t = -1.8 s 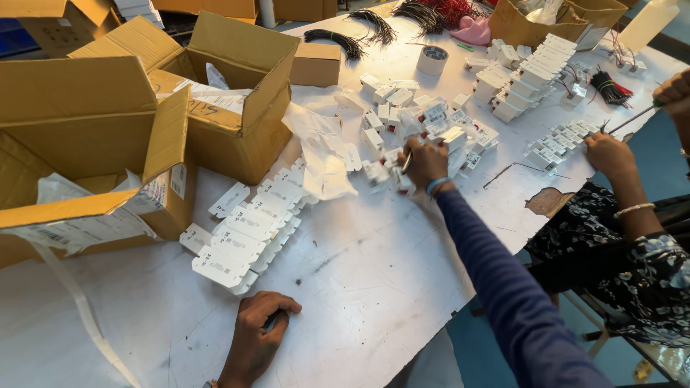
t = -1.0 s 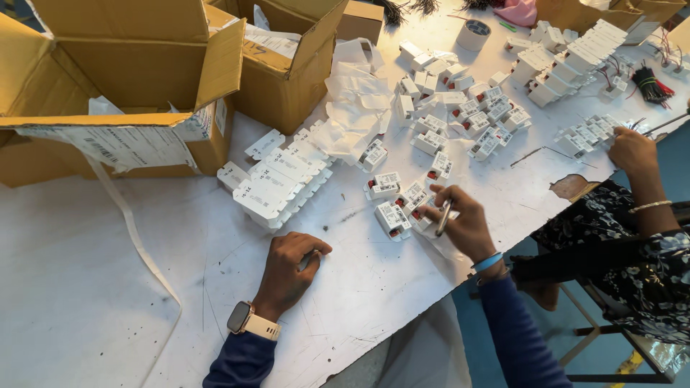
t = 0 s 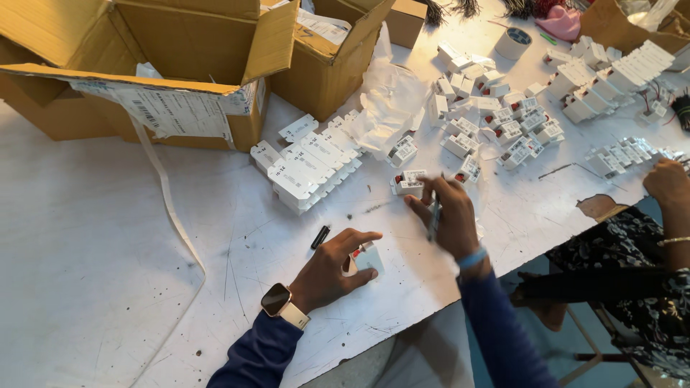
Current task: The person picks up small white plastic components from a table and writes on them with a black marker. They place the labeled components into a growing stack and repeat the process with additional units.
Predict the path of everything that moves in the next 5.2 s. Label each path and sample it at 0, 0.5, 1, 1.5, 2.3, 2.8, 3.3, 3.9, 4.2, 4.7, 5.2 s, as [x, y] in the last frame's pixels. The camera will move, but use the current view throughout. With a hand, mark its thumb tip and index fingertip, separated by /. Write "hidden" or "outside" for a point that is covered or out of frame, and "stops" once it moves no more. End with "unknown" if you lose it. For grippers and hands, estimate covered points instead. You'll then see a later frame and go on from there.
black marker: [434, 219] [425, 257] [422, 260] [425, 258] [352, 85] [218, 52] [372, 92] [401, 296] stops
small white plastic component: [367, 259] [367, 259] [371, 278] [368, 284] [367, 281] [366, 282] [365, 283] [365, 300] stops
small white plastic component: [409, 183] [393, 242] [391, 266] [386, 268] [383, 264] [379, 264] [377, 265] [367, 277] stops
large crumpled white wrapping sheet: [388, 99] [388, 99] [388, 99] [388, 99] [339, 85] [196, 6] hidden hidden hidden hidden hidden
left hand: [373, 279]/[377, 237] [380, 284]/[363, 230] [380, 312]/[391, 247] [378, 320]/[385, 248] [365, 313]/[375, 244] [363, 313]/[375, 244] [359, 316]/[377, 240] [357, 329]/[377, 264] [355, 322]/[377, 261] stops
right hand: [409, 200]/[429, 200] [398, 236]/[417, 244] [397, 243]/[416, 249] [396, 240]/[409, 245] [345, 74]/[358, 66] [211, 38]/[205, 18] [351, 89]/[332, 108] [376, 288]/[376, 283] [373, 293]/[374, 289] [374, 288]/[377, 296] [372, 291]/[374, 297]

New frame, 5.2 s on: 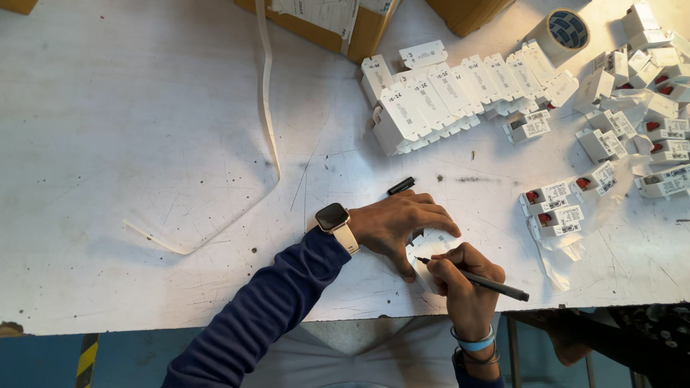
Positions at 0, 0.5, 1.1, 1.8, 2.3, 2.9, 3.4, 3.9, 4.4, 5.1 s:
black marker: [473, 278] [473, 273] [480, 276] [479, 272] [479, 270] hidden hidden hidden [464, 212] [494, 234]
small white plastic component: [424, 266] [422, 263] [423, 264] [424, 266] [424, 263] [433, 272] [421, 257] [409, 242] [398, 228] [431, 245]
small white plastic component: [443, 245] [442, 242] [443, 242] [442, 241] [442, 239] [446, 254] [434, 238] [423, 223] [412, 209] [449, 230]
right hand: [437, 257]/[436, 263] [439, 254]/[437, 260] [445, 254]/[442, 258] [443, 251]/[442, 260] [446, 248]/[444, 258] [408, 229]/[405, 240] [259, 208]/[262, 220] [269, 197]/[271, 209] [441, 200]/[441, 212] [467, 218]/[464, 227]

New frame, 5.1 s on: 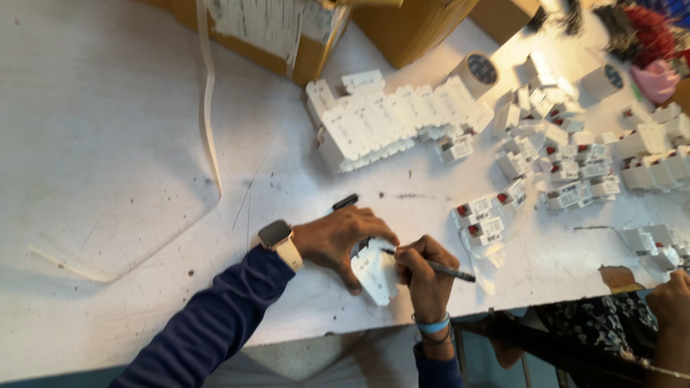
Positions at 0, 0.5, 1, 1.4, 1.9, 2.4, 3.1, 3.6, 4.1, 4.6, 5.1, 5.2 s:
black marker: [429, 264] [426, 262] [429, 266] [429, 263] [434, 268] [430, 266] [445, 284] [444, 287] [439, 286] [441, 294] [505, 298] [559, 272]
small white plastic component: [371, 278] [374, 279] [375, 279] [375, 280] [376, 282] [375, 282] [376, 287] [373, 278] [380, 266] [392, 272] [504, 264] [554, 251]
small white plastic component: [388, 262] [393, 265] [394, 263] [394, 264] [395, 265] [395, 267] [421, 257] [418, 265] [415, 263] [421, 264] [533, 263] [576, 256]
left hand: [353, 294]/[394, 248] [351, 296]/[393, 247] [351, 297]/[394, 246] [353, 297]/[394, 247] [352, 298]/[395, 248] [353, 300]/[395, 249] [396, 270]/[398, 227] [357, 292]/[386, 254] [389, 236]/[364, 252] [372, 272]/[390, 241] [373, 220]/[370, 205] [371, 217]/[368, 204]
right hand: [404, 249]/[402, 258] [403, 248]/[401, 258] [406, 248]/[404, 257] [407, 246]/[406, 258] [410, 246]/[408, 258] [410, 248]/[407, 259] [404, 263]/[418, 254] [409, 275]/[432, 268] [404, 274]/[427, 270] [404, 298]/[419, 271] [478, 265]/[513, 271] [527, 247]/[560, 260]

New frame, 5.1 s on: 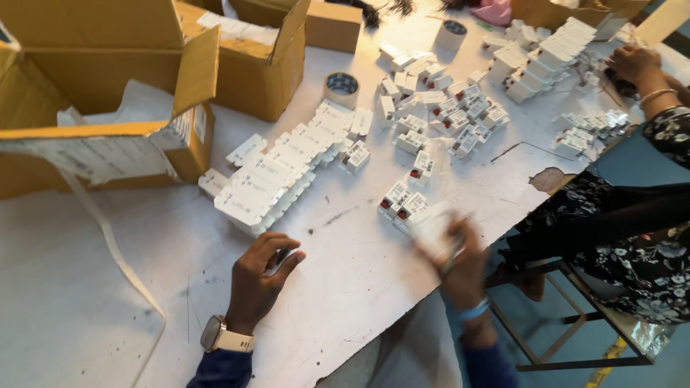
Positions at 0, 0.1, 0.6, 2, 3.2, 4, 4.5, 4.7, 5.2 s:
black marker: [453, 257] [490, 206] [421, 225] [357, 252] [366, 141] [391, 210] [380, 279] [439, 275] [379, 291]
small white plastic component: [425, 233] [469, 195] [495, 156] stops
small white plastic component: [442, 220] [484, 190] [520, 149] stops
small white plastic component: [394, 199] [394, 199] [394, 199] [324, 264] [347, 281] [349, 282] [348, 275] [379, 258] [346, 297]
small white plastic component: [410, 209] [410, 209] [404, 208] [334, 258] [357, 263] [358, 263] [354, 259] [403, 252] [349, 278]
small white plastic component: [355, 157] [355, 157] [355, 157] [355, 157] [352, 160] [382, 198] stops
small white plastic component: [361, 122] [361, 122] [361, 122] [361, 122] [357, 129] [390, 167] [385, 171] stops
left hand: [305, 259]/[296, 247] [303, 256]/[295, 247] [300, 260]/[299, 250] [346, 290]/[317, 227] [353, 319]/[363, 278] [351, 315]/[362, 277] [319, 298]/[322, 230] [321, 297]/[320, 231] [334, 320]/[337, 245]
right hand: [418, 242]/[447, 230] [455, 201]/[486, 197] [400, 222]/[406, 208] [339, 240]/[338, 253] [347, 148]/[352, 127] [364, 222]/[374, 205] [350, 289]/[371, 275] [409, 255]/[389, 244] [344, 322]/[359, 293]

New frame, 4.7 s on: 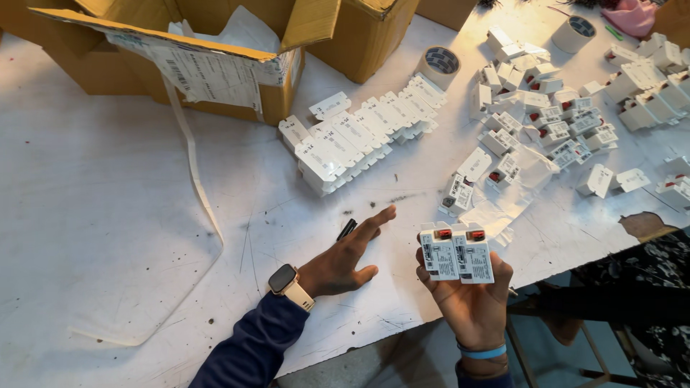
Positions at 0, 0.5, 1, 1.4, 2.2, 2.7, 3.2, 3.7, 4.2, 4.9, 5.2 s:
black marker: [510, 290] [437, 286] [434, 293] [421, 298] [431, 302] [432, 301] [431, 299] [435, 298] [438, 297] [452, 286] [443, 281]
small white plastic component: [439, 252] [393, 279] [387, 282] [382, 291] [385, 296] stops
small white plastic component: [473, 254] [407, 263] [401, 267] [395, 270] [402, 271] [400, 270] [400, 271] [402, 270] [401, 269] [403, 278] [402, 277]
left hand: [375, 273]/[393, 209] [381, 299]/[404, 227] [376, 306]/[405, 238] [370, 314]/[408, 253] stops
right hand: [483, 259]/[459, 242] [393, 304]/[416, 282] [398, 308]/[419, 284] [403, 291]/[399, 282] [407, 291]/[408, 299] [407, 289]/[406, 295] [406, 287]/[407, 297] [411, 285]/[408, 291] [414, 282]/[410, 288] [427, 273]/[425, 283] [420, 269]/[418, 276]

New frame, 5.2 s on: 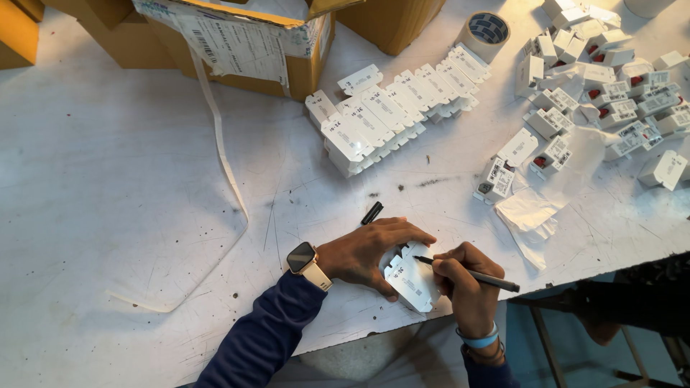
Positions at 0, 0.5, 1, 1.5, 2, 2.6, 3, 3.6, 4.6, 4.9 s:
black marker: [468, 274] [465, 273] [471, 274] [472, 272] [471, 271] [454, 282] [491, 147] [513, 128] [474, 249] [479, 212]
small white plastic component: [406, 286] [407, 285] [409, 285] [410, 285] [409, 288] [412, 273] [446, 126] hidden hidden hidden
small white plastic component: [424, 267] [425, 270] [427, 269] [428, 269] [429, 271] [431, 256] [468, 123] hidden hidden hidden
small white plastic component: [495, 180] [495, 180] [495, 180] [495, 180] [495, 180] [495, 180] [495, 180] [495, 180] [417, 227] [412, 247]
left hand: [391, 304]/[434, 242] [391, 304]/[433, 242] [392, 304]/[434, 241] [393, 304]/[434, 242] [394, 306]/[436, 237] [402, 295]/[430, 211] [409, 262]/[419, 202] [404, 257]/[420, 207] [412, 268]/[424, 197] [407, 270]/[420, 230]
right hand: [444, 259]/[440, 266] [444, 257]/[442, 269] [447, 257]/[444, 267] [448, 255]/[444, 264] [450, 253]/[444, 262] [417, 284]/[442, 256] [435, 144]/[474, 122] [478, 124]/[504, 109] [442, 235]/[455, 229] [475, 197]/[469, 187]

